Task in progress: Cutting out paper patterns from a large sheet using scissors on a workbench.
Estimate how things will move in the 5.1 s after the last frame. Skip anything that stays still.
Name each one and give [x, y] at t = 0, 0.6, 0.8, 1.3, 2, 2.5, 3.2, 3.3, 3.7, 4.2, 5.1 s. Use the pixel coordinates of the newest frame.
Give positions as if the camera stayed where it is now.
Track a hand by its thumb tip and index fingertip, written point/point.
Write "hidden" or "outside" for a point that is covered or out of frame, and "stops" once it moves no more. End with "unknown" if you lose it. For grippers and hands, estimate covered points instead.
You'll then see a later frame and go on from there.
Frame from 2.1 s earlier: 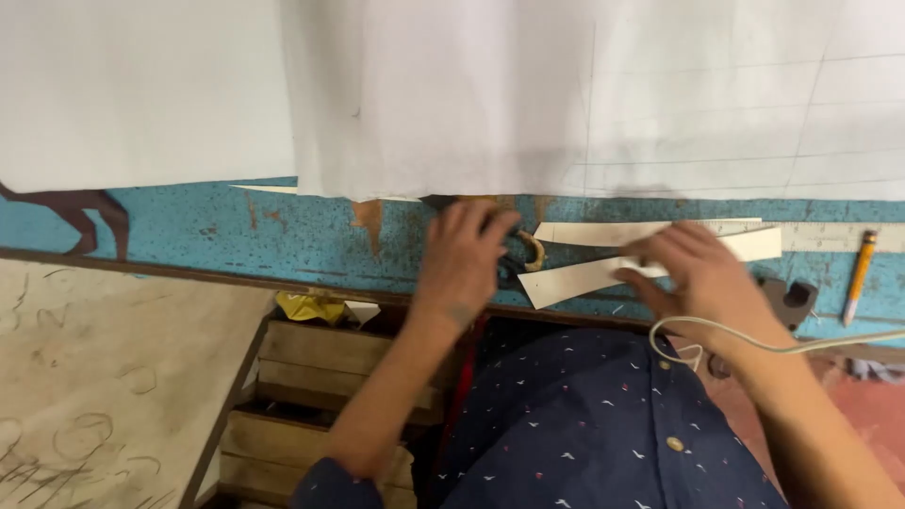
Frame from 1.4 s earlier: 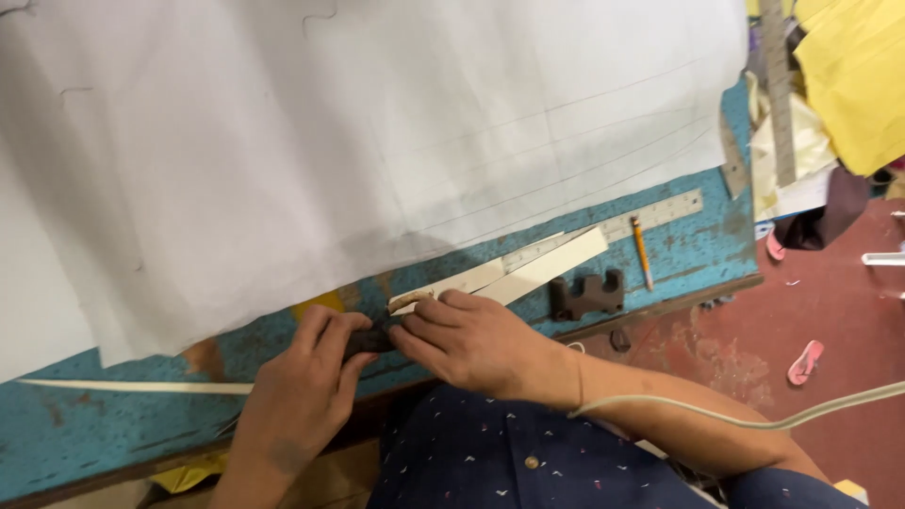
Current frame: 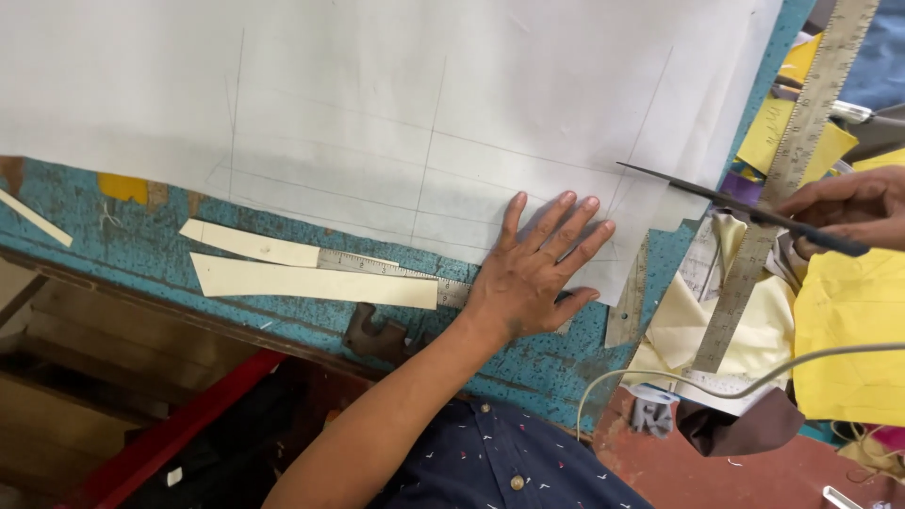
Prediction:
large black tailor's scissors: [749, 211] [748, 196] [746, 196] [746, 194] [735, 192] [712, 180] [696, 176] [677, 171] [670, 169] [630, 162] [539, 143]
yellow pencil: hidden hidden hidden hidden hidden hidden hidden hidden [442, 326] [380, 303] [380, 303]
left hand: [600, 291]/[610, 223] [601, 289]/[613, 222] [601, 291]/[612, 222] [602, 290]/[613, 221] [602, 291]/[616, 222] [602, 288]/[617, 222] [601, 290]/[616, 225] [602, 292]/[617, 227] [491, 207]/[483, 155] [475, 209]/[458, 162] [402, 181]/[369, 137]
right hand: [812, 237]/[776, 210] [825, 223]/[773, 207] [825, 221]/[781, 208] [838, 212]/[789, 207] [829, 225]/[788, 201] [804, 210]/[763, 188] [773, 202]/[743, 186] [756, 203]/[724, 188] [737, 199]/[717, 183] [704, 194]/[677, 179] [599, 183]/[586, 170]

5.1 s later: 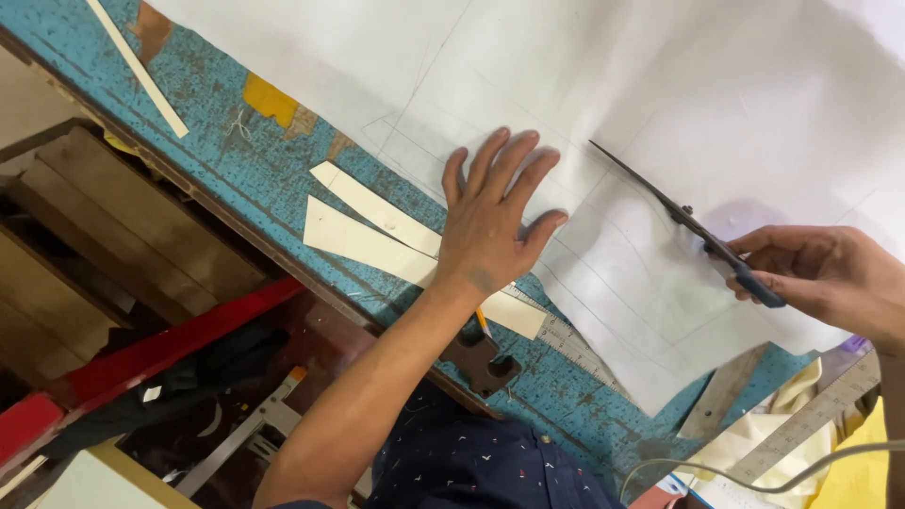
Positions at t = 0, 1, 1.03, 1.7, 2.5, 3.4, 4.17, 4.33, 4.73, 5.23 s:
large black tailor's scissors: [684, 216] [643, 176] [639, 172] [605, 145] [552, 116] [523, 91] [516, 88] [510, 89] [543, 100] [415, 171]
left hand: [566, 210]/[555, 156] [560, 211]/[550, 155] [559, 211]/[549, 155] [553, 212]/[545, 152] [526, 220]/[530, 158] [477, 138]/[427, 81] [468, 145]/[438, 90] [468, 159]/[436, 97] [441, 163]/[433, 110] [292, 102]/[336, 69]
right hand: [738, 279]/[721, 259] [697, 239]/[684, 217] [695, 236]/[680, 214] [659, 206]/[647, 191] [600, 174]/[588, 167] [571, 157]/[554, 150] [566, 163]/[555, 154] [553, 153]/[546, 151] [602, 160]/[594, 147] unknown

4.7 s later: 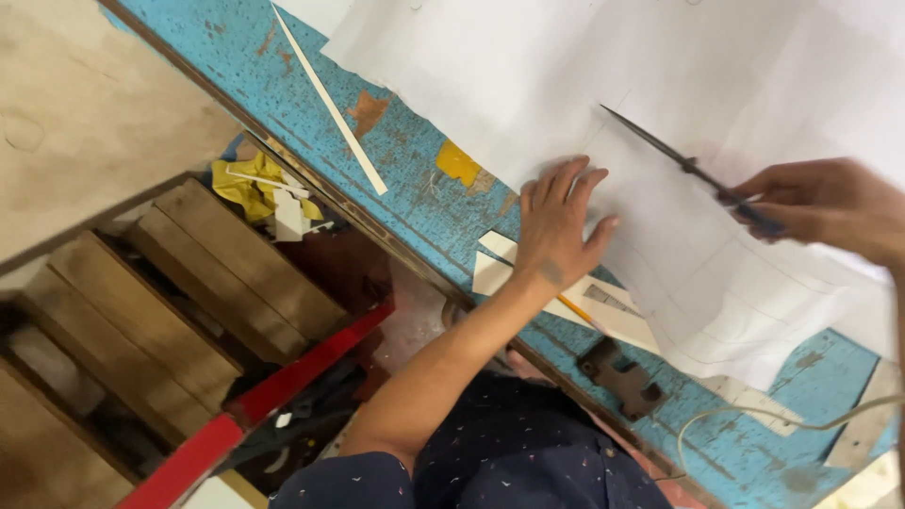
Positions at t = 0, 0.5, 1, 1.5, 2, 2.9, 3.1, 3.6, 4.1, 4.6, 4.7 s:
large black tailor's scissors: [689, 165] [586, 220] [480, 278] [461, 260] [486, 235] [528, 176] [537, 167] [546, 253] [635, 425] [717, 342] [713, 327]
left hand: [613, 217]/[603, 176] [476, 170]/[525, 146] [487, 147]/[499, 147] [490, 156]/[492, 156] [489, 157]/[489, 159] [487, 157]/[488, 160] [487, 158]/[490, 159] [569, 161]/[573, 110] [600, 172]/[599, 149] [678, 151]/[688, 130] [674, 165]/[683, 142]

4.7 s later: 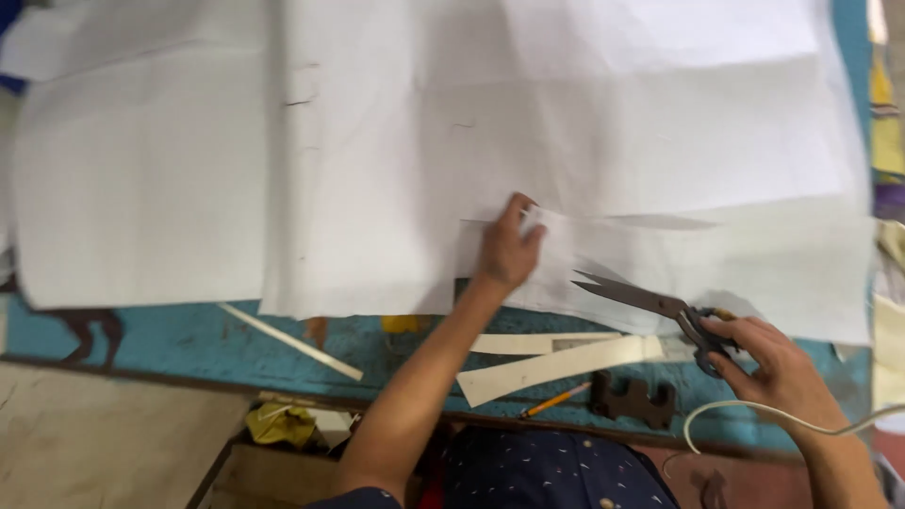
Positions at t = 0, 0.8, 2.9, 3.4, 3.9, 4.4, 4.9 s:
large white pattern sheet: [410, 148] [414, 121] [394, 120] [287, 84] [158, 153] [228, 200] [274, 162]
left hand: [539, 225]/[531, 208] [390, 186]/[328, 157] [347, 159]/[337, 156] outside unknown
right hand: [709, 361]/[705, 325] [781, 58]/[858, 56] unknown

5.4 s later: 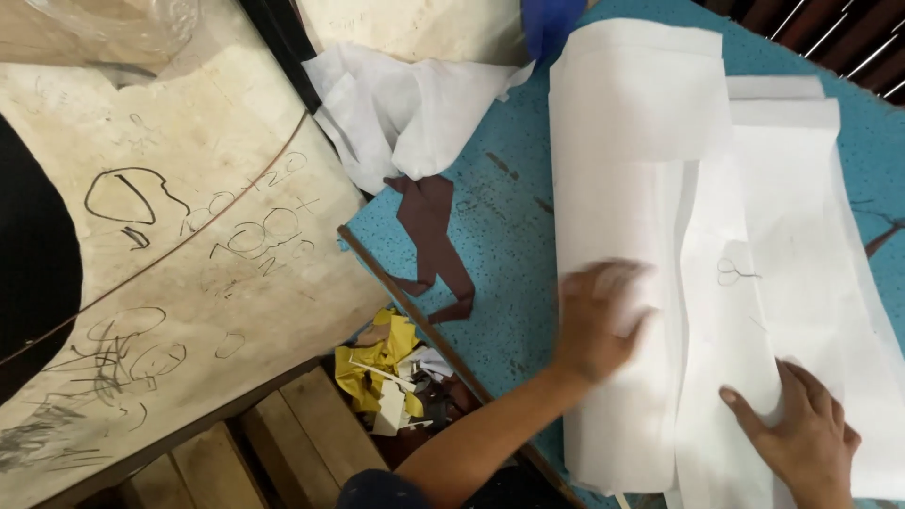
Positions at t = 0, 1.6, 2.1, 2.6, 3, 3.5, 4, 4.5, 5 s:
large white pattern sheet: [700, 276] [649, 212] [662, 131] [539, 7] [435, 46] [385, 59] stops
left hand: [654, 313]/[642, 270] [485, 229]/[499, 237] [445, 196]/[424, 177] [393, 29]/[352, 13] [395, 104]/[375, 119] [334, 190]/[288, 185] unknown

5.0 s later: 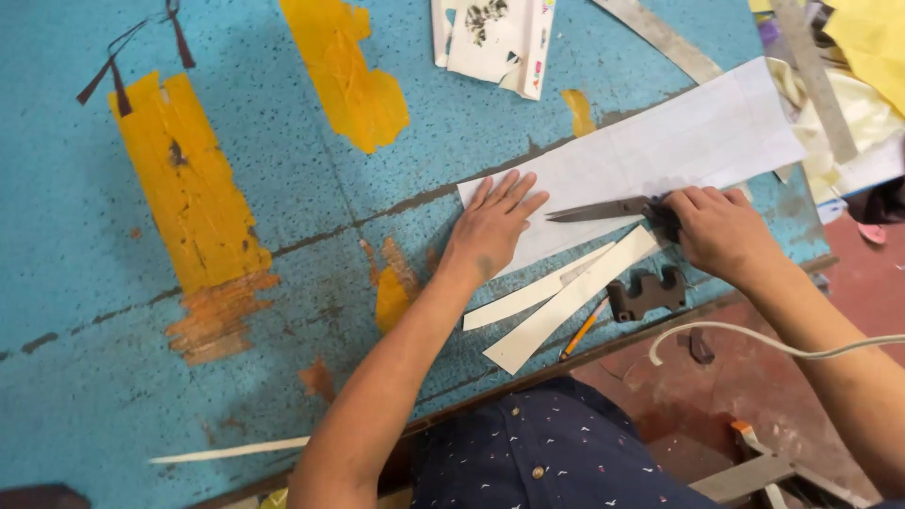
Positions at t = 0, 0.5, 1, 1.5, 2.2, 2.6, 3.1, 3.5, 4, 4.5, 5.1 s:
large black tailor's scissors: [633, 206] [625, 247] [514, 318] [517, 314] [472, 294] [486, 301] [486, 299] [484, 296] [490, 303] [504, 315] [505, 310]
rectangular white pattern piece with pencil lines: [632, 158] [484, 220] [233, 262] [287, 304] [341, 324] [312, 314] [298, 289] [297, 291] [293, 259] [374, 227] [395, 227]
left hand: [522, 222]/[544, 193] [373, 301]/[389, 269] [345, 279]/[316, 269] [378, 256]/[328, 233] [407, 263]/[351, 264] [400, 260]/[354, 240] [408, 260]/[364, 224] [409, 262]/[364, 226] [405, 268]/[386, 222] [435, 292]/[372, 241] [431, 293]/[380, 233]
right hand: [689, 233]/[672, 207] [693, 270]/[682, 269] [569, 329]/[568, 329] [563, 321]/[567, 324] [507, 311]/[505, 304] [524, 313]/[521, 308] [523, 313]/[524, 310] [523, 309]/[524, 309] [536, 316]/[533, 316] [557, 325]/[551, 324] [554, 328]/[549, 322]

